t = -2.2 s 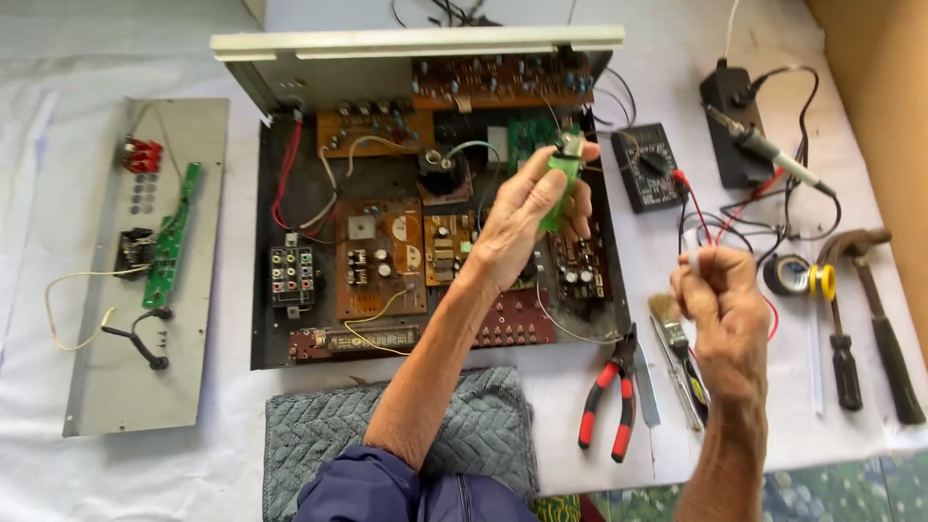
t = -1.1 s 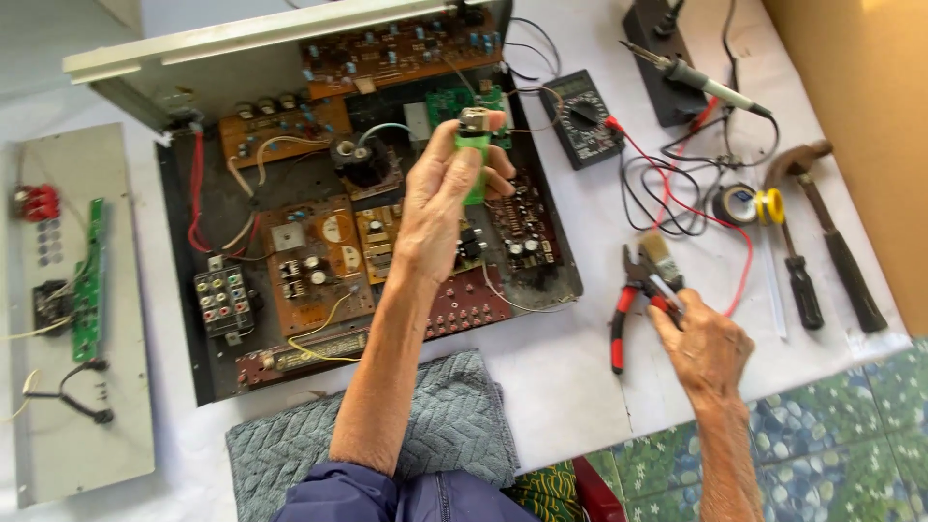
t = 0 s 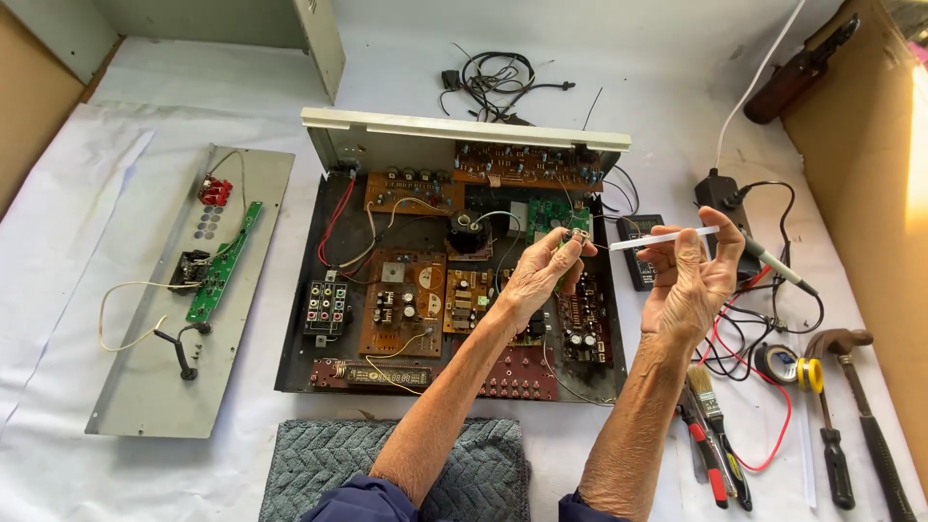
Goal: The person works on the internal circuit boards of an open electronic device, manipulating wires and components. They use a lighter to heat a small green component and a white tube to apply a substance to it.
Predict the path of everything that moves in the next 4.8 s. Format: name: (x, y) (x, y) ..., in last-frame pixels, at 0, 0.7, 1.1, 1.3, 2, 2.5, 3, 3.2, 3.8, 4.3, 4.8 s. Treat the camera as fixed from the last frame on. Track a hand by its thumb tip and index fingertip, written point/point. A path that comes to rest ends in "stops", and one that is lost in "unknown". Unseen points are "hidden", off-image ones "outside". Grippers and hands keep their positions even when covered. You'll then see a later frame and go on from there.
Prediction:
green lighter: (570, 245) (563, 256) (572, 257) (573, 259) (575, 259) (561, 255) (559, 259) stops
translucent white glue stick: (664, 238) (640, 226) (660, 228) (658, 232) (652, 232) (647, 228) (631, 230) (635, 227) (621, 227) (609, 227) (610, 228)
left hand: (576, 241)/(591, 253) (560, 226)/(580, 271) (574, 238)/(595, 239) (576, 245)/(593, 238) (595, 264)/(600, 252) (578, 238)/(580, 279) (583, 259)/(563, 279) (584, 249)/(575, 281) (563, 260)/(550, 274) (572, 261)/(565, 274) (572, 264)/(566, 276)
right hand: (692, 228)/(711, 214) (669, 213)/(685, 202) (687, 215)/(705, 205) (685, 219)/(705, 208) (673, 216)/(690, 211) (668, 214)/(682, 215) (650, 214)/(665, 212) (653, 213)/(669, 210) (637, 210)/(652, 207) (623, 208)/(639, 209) (623, 210)/(639, 210)

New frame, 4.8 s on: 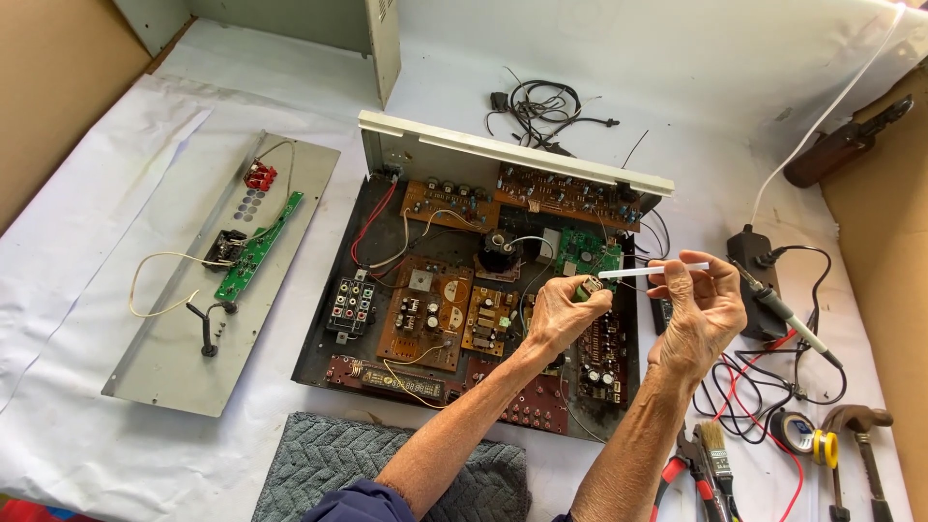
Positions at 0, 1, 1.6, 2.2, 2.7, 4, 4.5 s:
green lighter: (586, 290) (585, 290) (583, 288) (582, 289) (583, 289) (569, 280) (581, 319)
translucent white glue stick: (654, 270) (654, 270) (652, 269) (651, 269) (649, 270) (677, 273) (631, 310)
left hand: (604, 299)/(596, 310) (604, 300)/(595, 309) (602, 295)/(593, 308) (599, 298)/(587, 309) (600, 298)/(585, 309) (592, 287)/(576, 286) (572, 331)/(586, 312)
right hand: (670, 254)/(685, 257) (672, 255)/(686, 258) (669, 255)/(685, 258) (668, 255)/(682, 259) (667, 254)/(681, 257) (691, 259)/(705, 266) (627, 300)/(638, 294)

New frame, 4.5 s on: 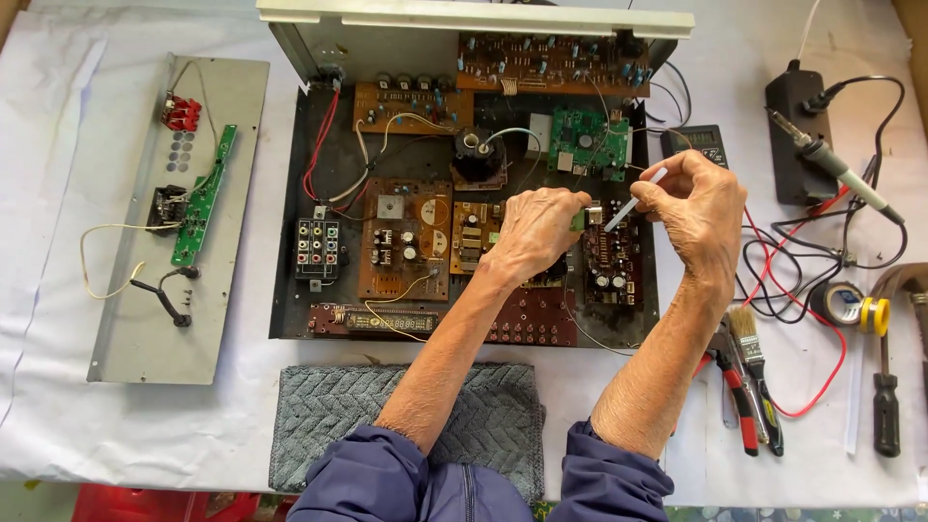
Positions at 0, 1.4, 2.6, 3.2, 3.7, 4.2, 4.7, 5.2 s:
green lighter: (579, 219) (579, 188) (583, 203) (580, 210) (583, 208) (588, 212) (588, 209) (587, 203)
translucent white glue stick: (635, 200) (652, 199) (647, 203) (635, 208) (636, 213) (627, 225) (616, 223) (618, 226)
left hand: (569, 234)/(584, 209) (574, 203)/(572, 185) (562, 214)/(584, 190) (562, 220)/(575, 203) (566, 220)/(578, 205) (573, 216)/(581, 206) stops
right hand: (630, 188)/(643, 179) (648, 186)/(661, 180) (636, 190)/(654, 185) (626, 199)/(642, 194) (636, 201)/(653, 200) (623, 212)/(646, 222) (610, 212)/(629, 221) (611, 215)/(630, 223)

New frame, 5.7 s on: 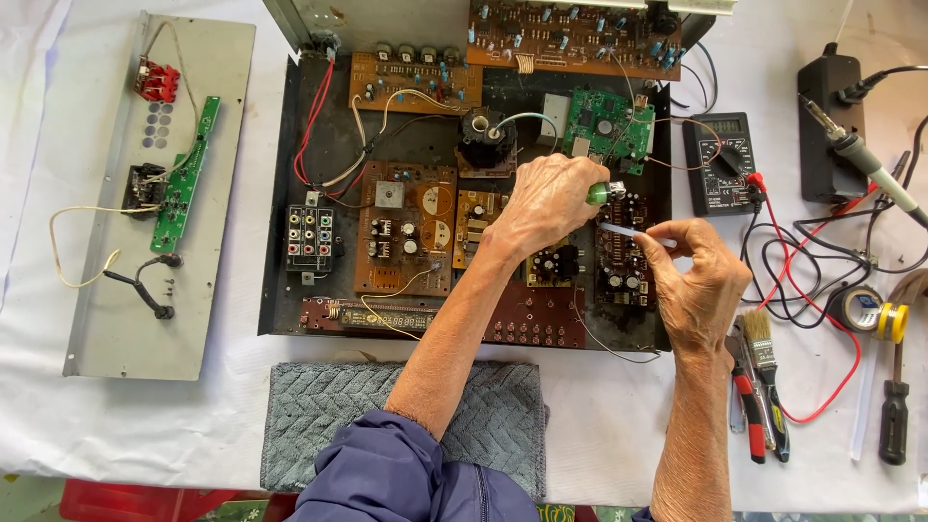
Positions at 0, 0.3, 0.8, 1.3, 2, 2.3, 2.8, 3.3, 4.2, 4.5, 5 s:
green lighter: (597, 193) (595, 189) (597, 200) (600, 213) (601, 219) stops
translucent white glue stick: (638, 235) (641, 238) (643, 244) (646, 243) (649, 243) (649, 244) (664, 240) (653, 244) (648, 243) (648, 239) (649, 235)
left hand: (591, 207)/(598, 195) (596, 201)/(604, 182) (590, 212)/(591, 212) (587, 222)/(581, 224) (585, 227)/(576, 224) (584, 226)/(577, 225) (574, 216)/(577, 225) stops
right hand: (632, 231)/(650, 236) (640, 241)/(649, 239) (647, 248)/(647, 245) (650, 245)/(652, 244) (652, 245)/(653, 244) (653, 245)/(655, 244) (672, 244)/(677, 245) (656, 244)/(660, 244) (657, 246)/(659, 245) (656, 243)/(657, 240) (653, 235)/(654, 230)

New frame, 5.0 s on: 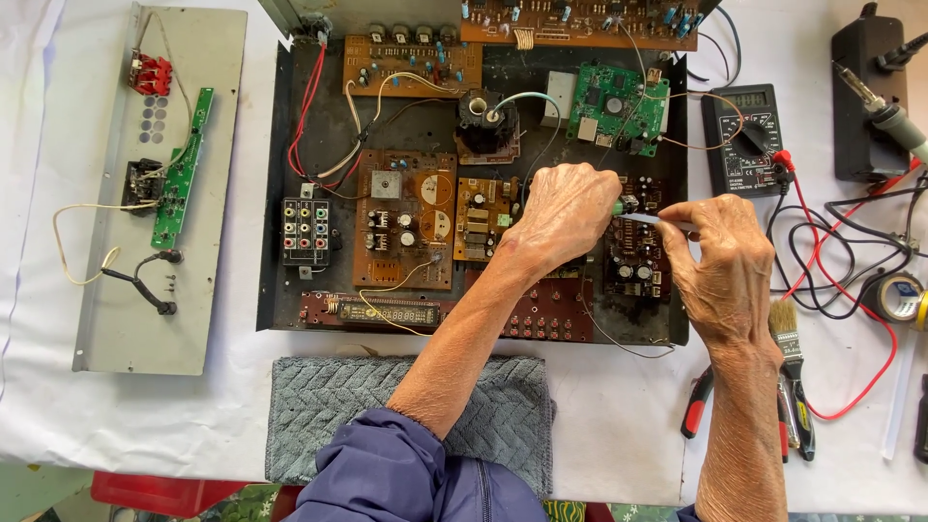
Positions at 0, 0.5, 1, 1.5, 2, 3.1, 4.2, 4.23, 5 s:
green lighter: (618, 207) (616, 209) (618, 209) (617, 209) (617, 208) (617, 208) (561, 119) (561, 116) (547, 109)
translucent white glue stick: (660, 223) (659, 226) (659, 230) (659, 232) (660, 235) (749, 229) (892, 433) (892, 434) (892, 414)
left hand: (586, 205)/(588, 215) (585, 207)/(588, 215) (581, 207)/(587, 216) (579, 206)/(586, 215) (581, 206)/(587, 215) (574, 208)/(588, 212) (626, 100)/(633, 101) (625, 97)/(631, 98) (608, 84)/(620, 80)
right hand: (664, 223)/(666, 217) (663, 225)/(672, 228) (663, 229)/(670, 230) (663, 235)/(663, 229) (666, 237)/(664, 232) (766, 234)/(777, 236) (912, 453)/(922, 458) (909, 452)/(920, 457) (837, 319)/(888, 309)

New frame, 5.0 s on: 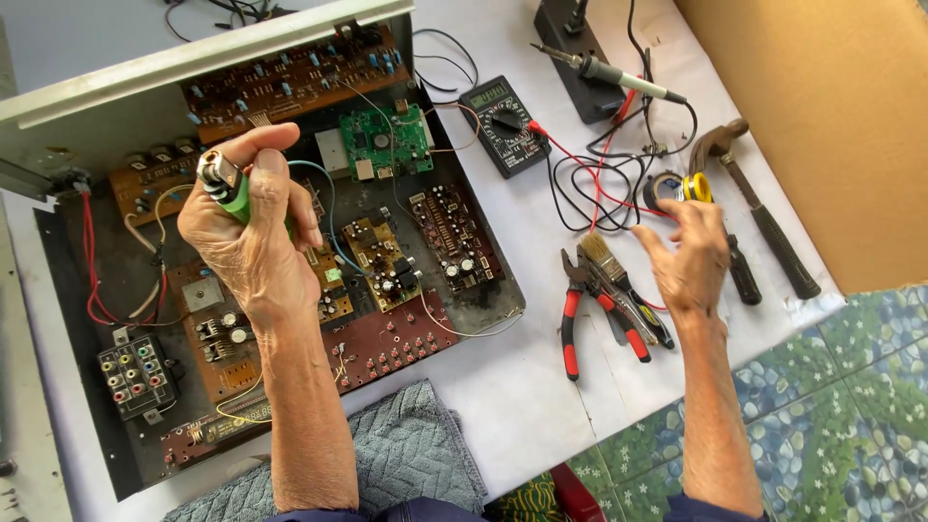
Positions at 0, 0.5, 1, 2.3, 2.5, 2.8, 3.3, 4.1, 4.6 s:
green lighter: (232, 193) (231, 193) (167, 213) (54, 269) (49, 264) (67, 258) (89, 256) (360, 229) (642, 242)
translucent white glue stick: (703, 283) (687, 273) (687, 273) (687, 273) (687, 273) (687, 273) (687, 273) (687, 273) hidden
left hand: (269, 155)/(291, 144) (261, 161)/(289, 143) (179, 179)/(226, 153) (15, 221)/(63, 188) (14, 217)/(65, 186) (32, 213)/(81, 181) (54, 205)/(97, 177) (380, 231)/(457, 181) (405, 247)/(408, 138)
right hand: (634, 231)/(659, 207) (589, 194)/(602, 166) (593, 218)/(610, 181) (429, 172)/(416, 105) (432, 181)/(416, 105) (430, 181)/(414, 103) (426, 180)/(411, 108) (420, 254)/(428, 232) (633, 260)/(643, 241)

